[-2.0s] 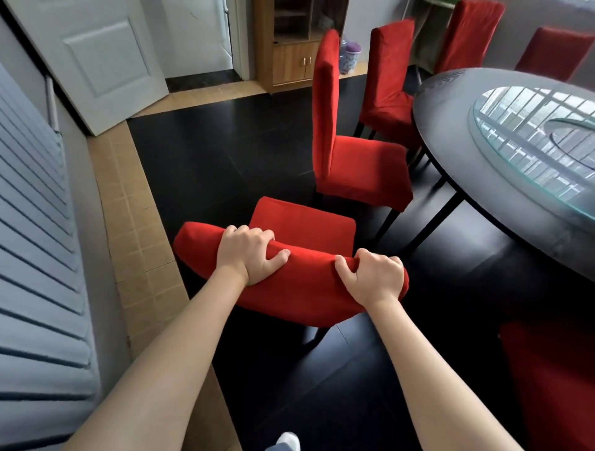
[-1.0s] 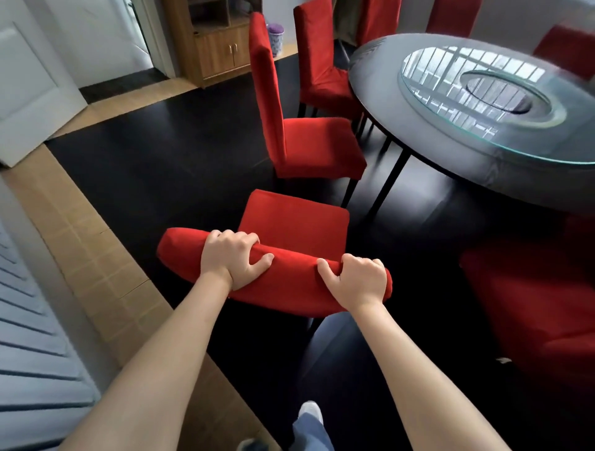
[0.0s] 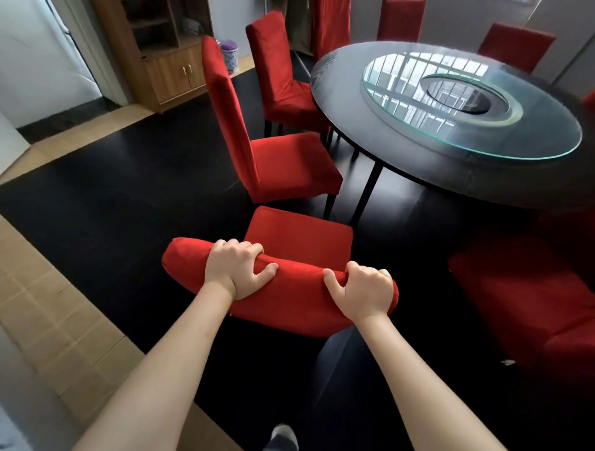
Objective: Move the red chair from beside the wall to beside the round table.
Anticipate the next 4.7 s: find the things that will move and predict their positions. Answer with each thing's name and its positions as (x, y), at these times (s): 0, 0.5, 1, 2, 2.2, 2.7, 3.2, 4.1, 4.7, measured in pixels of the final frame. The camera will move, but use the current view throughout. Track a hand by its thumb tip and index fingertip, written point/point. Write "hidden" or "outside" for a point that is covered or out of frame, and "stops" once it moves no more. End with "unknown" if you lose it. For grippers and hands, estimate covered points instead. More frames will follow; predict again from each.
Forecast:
red covered dining chair: (293, 272) (287, 266) (267, 285) (315, 250) (332, 238) (363, 213) (373, 210) stops
left hand: (275, 261)/(258, 253) (274, 251)/(256, 248) (252, 272)/(241, 263) (304, 235)/(291, 230) (324, 221)/(309, 219) (355, 200)/(337, 200) (362, 195)/(342, 195) stops
right hand: (328, 268)/(352, 289) (323, 255)/(347, 274) (296, 290)/(327, 317) (346, 255)/(363, 286) (368, 240)/(383, 269) (398, 216)/(410, 242) (405, 211)/(415, 236) stops

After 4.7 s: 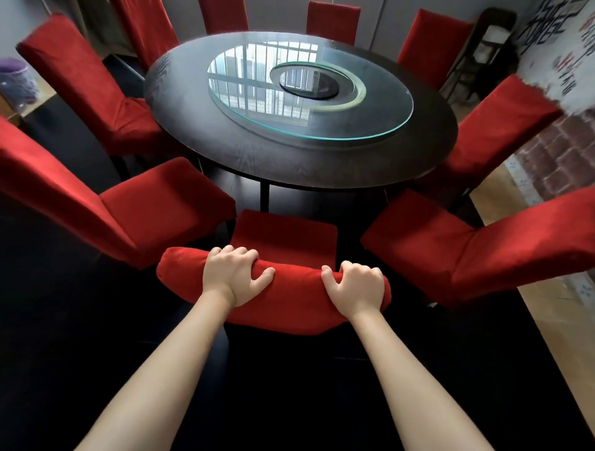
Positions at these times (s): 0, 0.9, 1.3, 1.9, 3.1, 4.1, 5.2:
red covered dining chair: (284, 274) (294, 278) (300, 267) (301, 268) (506, 231) stops
left hand: (271, 267)/(249, 268) (279, 271)/(256, 270) (291, 258)/(268, 261) (295, 255)/(272, 255) (529, 263)/(509, 247) (593, 209)/(573, 194) (556, 205)/(532, 194)
right hand: (326, 265)/(346, 282) (337, 273)/(354, 290) (346, 256)/(362, 273) (348, 253)/(364, 262) (591, 301)/outside outside (579, 198)/(567, 182)

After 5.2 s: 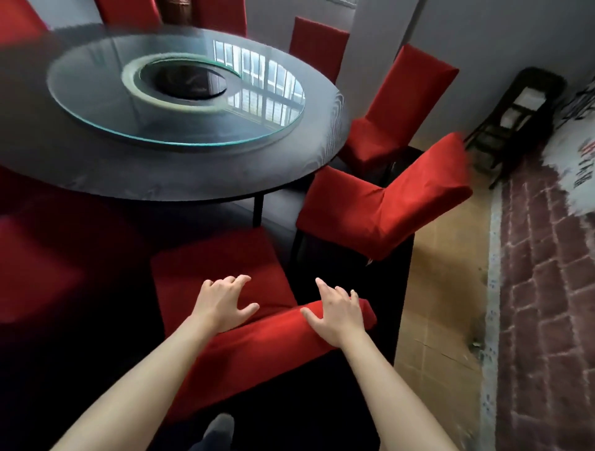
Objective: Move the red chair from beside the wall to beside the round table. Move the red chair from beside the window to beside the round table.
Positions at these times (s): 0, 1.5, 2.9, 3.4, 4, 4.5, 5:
red covered dining chair: (251, 321) (252, 329) (240, 304) (242, 304) (201, 286) stops
left hand: (258, 300)/(248, 273) (246, 354)/(222, 349) (229, 317)/(207, 320) (228, 318)/(210, 316) (316, 277)/(297, 267) (436, 238)/(415, 228) (468, 191)/(450, 183)
right hand: (301, 304)/(319, 275) (320, 341)/(332, 337) (304, 306)/(317, 309) (303, 308)/(315, 292) (407, 297)/(423, 277) (501, 248)/(511, 232) (520, 202)/(533, 190)

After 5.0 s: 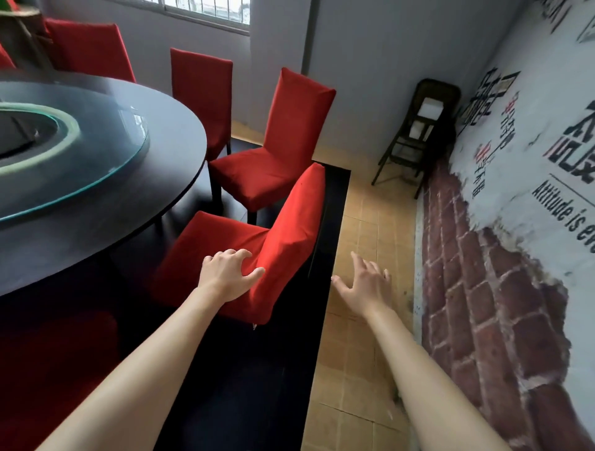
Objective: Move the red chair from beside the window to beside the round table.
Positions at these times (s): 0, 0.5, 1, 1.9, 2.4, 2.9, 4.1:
left hand: (263, 267)/(249, 253) (300, 227)/(285, 219) (304, 213)/(285, 212) (299, 210)/(282, 219) (302, 207)/(285, 226) (295, 214)/(283, 231) (279, 216)/(262, 226)
right hand: (334, 273)/(354, 249) (351, 225)/(362, 207) (340, 203)/(340, 186) (311, 192)/(297, 180) (308, 194)/(296, 192) (306, 197)/(299, 197) (299, 196)/(290, 189)

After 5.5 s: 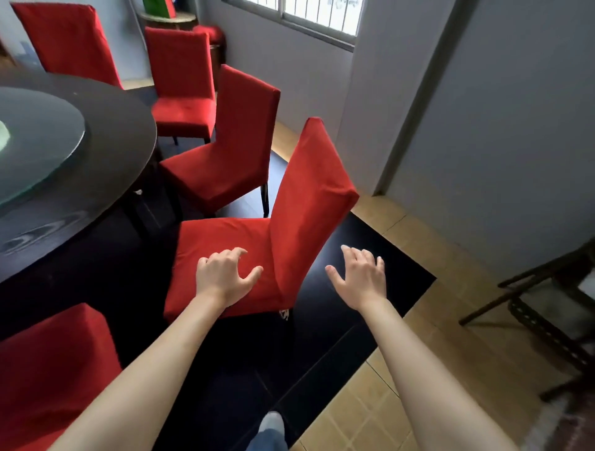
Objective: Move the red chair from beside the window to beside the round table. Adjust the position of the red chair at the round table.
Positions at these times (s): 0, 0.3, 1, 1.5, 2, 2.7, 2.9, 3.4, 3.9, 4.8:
red covered dining chair: (274, 237) (274, 237) (274, 237) (274, 237) (263, 233) (260, 236) (258, 241) (249, 249) (255, 244) (227, 240)
left hand: (259, 266)/(243, 253) (311, 206)/(296, 191) (346, 168)/(321, 161) (337, 163)/(315, 159) (332, 158)/(309, 166) (334, 156)/(312, 175) (333, 159)/(310, 179) (324, 172)/(296, 192) (328, 179)/(304, 198) (286, 177)/(255, 192)
right hand: (327, 265)/(343, 246) (353, 215)/(369, 193) (358, 160)/(356, 143) (331, 148)/(320, 131) (329, 145)/(303, 139) (331, 144)/(302, 140) (331, 146)/(302, 144) (327, 157)/(302, 154) (328, 168)/(308, 155) (292, 166)/(276, 152)

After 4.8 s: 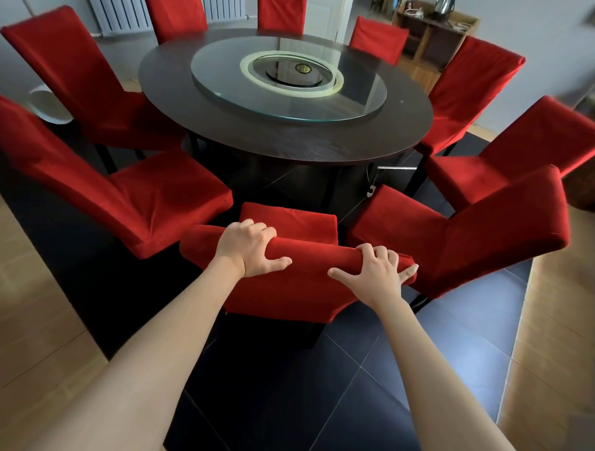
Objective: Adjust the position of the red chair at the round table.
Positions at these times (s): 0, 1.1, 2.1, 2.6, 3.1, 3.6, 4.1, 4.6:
red covered dining chair: (293, 260) (293, 255) (287, 249) stops
left hand: (290, 256)/(269, 233) (291, 242)/(271, 223) (299, 225)/(283, 220) (442, 219)/(426, 197) (518, 200)/(502, 181) (572, 198)/(552, 183) (558, 201)/(531, 190) (531, 192)/(505, 190)
right hand: (328, 266)/(359, 244) (328, 253)/(358, 232) (386, 255)/(412, 226) (511, 245)/(535, 215) (586, 229)/outside outside (586, 206)/(580, 177) (560, 198)/(539, 169)

